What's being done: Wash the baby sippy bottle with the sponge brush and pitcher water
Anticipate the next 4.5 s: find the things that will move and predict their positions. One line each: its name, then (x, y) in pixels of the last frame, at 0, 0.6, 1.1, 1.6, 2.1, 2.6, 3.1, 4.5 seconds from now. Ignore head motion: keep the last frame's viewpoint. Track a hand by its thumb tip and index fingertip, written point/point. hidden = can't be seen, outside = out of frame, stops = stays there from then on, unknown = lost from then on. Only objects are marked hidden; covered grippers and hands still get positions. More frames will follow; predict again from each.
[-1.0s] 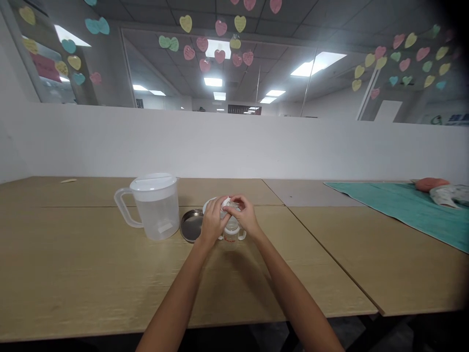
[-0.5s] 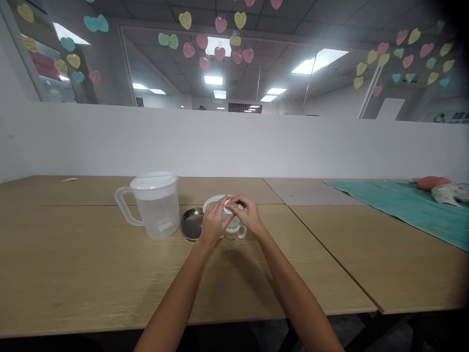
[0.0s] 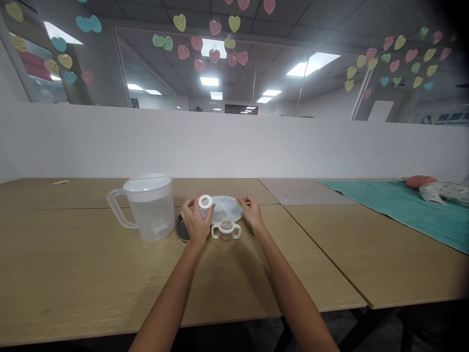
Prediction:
clear plastic pitcher with white lid: (151, 206) (151, 206) (148, 205) (147, 205) (175, 200) (174, 200) (172, 199) (151, 204)
white bottle collar ring: (205, 202) (209, 216) (213, 218) stops
clear silicone nipple: (240, 201) (236, 212) hidden hidden hidden hidden hidden hidden
left hand: (213, 205)/(200, 195) (213, 216)/(209, 212) (166, 211)/(138, 203) (167, 212)/(123, 213) (184, 217)/(162, 200) (183, 216)/(158, 200) (180, 221)/(140, 205) (168, 214)/(131, 215)
right hand: (239, 198)/(238, 200) (235, 209)/(237, 207) (236, 210)/(237, 208) (233, 231)/(232, 220) (222, 238)/(227, 220) (222, 238)/(228, 221) (222, 238)/(227, 220) (243, 217)/(252, 205)

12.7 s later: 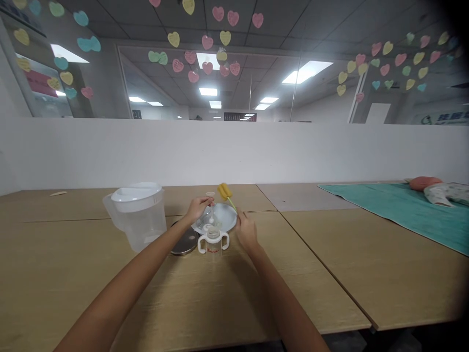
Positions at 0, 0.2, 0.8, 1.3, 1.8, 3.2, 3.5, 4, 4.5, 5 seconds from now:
yellow sponge brush with green handle: (232, 201) (232, 203) (221, 214) (227, 216) (230, 212) (215, 220) (214, 222) (224, 215) (229, 214) (235, 211)
bottle straw with white weight: (210, 206) (207, 201) (199, 198) (172, 234) (169, 243) stops
clear dome bottle cap: hidden hidden hidden (211, 222) (211, 222) (193, 217) (189, 223) (182, 231) stops
left hand: (213, 200)/(214, 205) (208, 193)/(212, 193) (207, 193)/(210, 193) (183, 225)/(182, 231) (193, 217)/(191, 223) (199, 220)/(197, 214) (194, 219)/(194, 219) (185, 232)/(186, 220) (208, 220)/(210, 221) (218, 217)/(221, 218)
right hand: (240, 218)/(236, 210) (241, 217)/(236, 210) (236, 223)/(230, 217) (240, 223)/(235, 217) (240, 222)/(235, 218) (235, 223)/(226, 218) (233, 222)/(225, 219) (241, 222)/(235, 217) (246, 221)/(239, 216) (251, 219)/(246, 214)

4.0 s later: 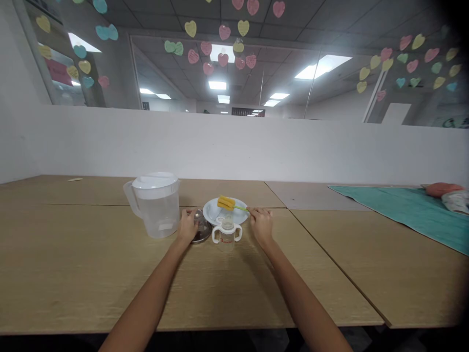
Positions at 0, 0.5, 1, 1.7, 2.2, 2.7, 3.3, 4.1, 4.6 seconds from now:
yellow sponge brush with green handle: (237, 206) (242, 206) (248, 203) (246, 207) (246, 208) (247, 207) (246, 206) stops
white bottle collar ring: (221, 219) (221, 219) (221, 219) (221, 219) (221, 219) (221, 219) (224, 214) (201, 223) (200, 230)
clear silicone nipple: hidden hidden (231, 207) (196, 217) (195, 225) (195, 222) hidden hidden hidden
left hand: (197, 221)/(198, 209) (220, 211)/(221, 212) (230, 209)/(232, 210) (196, 224)/(197, 224) (194, 227)/(197, 227) (199, 222)/(199, 224) (226, 215)/(224, 215) (202, 225)/(201, 218) (204, 229)/(199, 227)
right hand: (253, 215)/(246, 209) (257, 214)/(250, 209) (263, 213)/(257, 207) (260, 216)/(255, 211) (260, 218)/(254, 213) (261, 219)/(255, 213) (259, 217)/(254, 213) (256, 217)/(253, 214) (255, 217)/(252, 215)

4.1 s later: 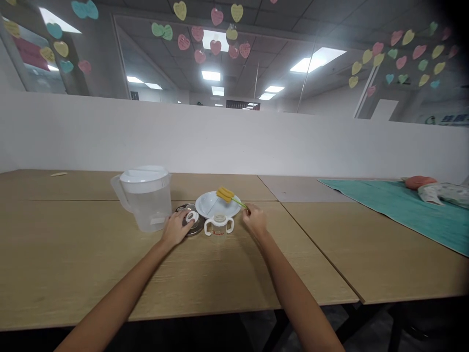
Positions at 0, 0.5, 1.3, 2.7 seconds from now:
baby bottle with white handles: (219, 225) (219, 225) (221, 227) (205, 189)
yellow sponge brush with green handle: (234, 199) (234, 201) (235, 195) (254, 202)
left hand: (193, 220)/(193, 213) (195, 224)/(191, 221) (225, 234)/(217, 219) (208, 190)/(213, 182)
right hand: (247, 211)/(244, 208) (246, 211)/(243, 208) (249, 208)/(244, 203) (267, 208)/(268, 213)

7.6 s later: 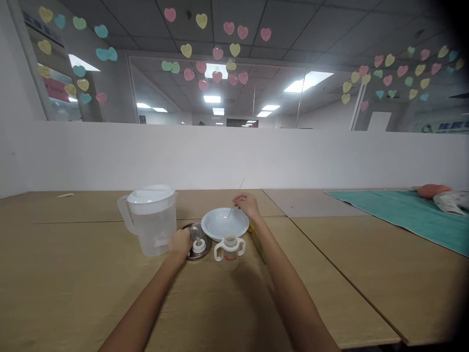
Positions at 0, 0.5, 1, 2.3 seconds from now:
clear silicone nipple: (188, 232) (207, 214) (216, 229) (215, 229)
thin wire straw brush: (237, 197) (253, 176) (218, 203) (218, 212)
left hand: (189, 237)/(190, 238) (204, 217)/(206, 213) (218, 232)/(220, 230) (217, 231)/(220, 233)
right hand: (234, 201)/(234, 200) (244, 183)/(241, 181) (217, 208)/(214, 211) (215, 202)/(214, 210)

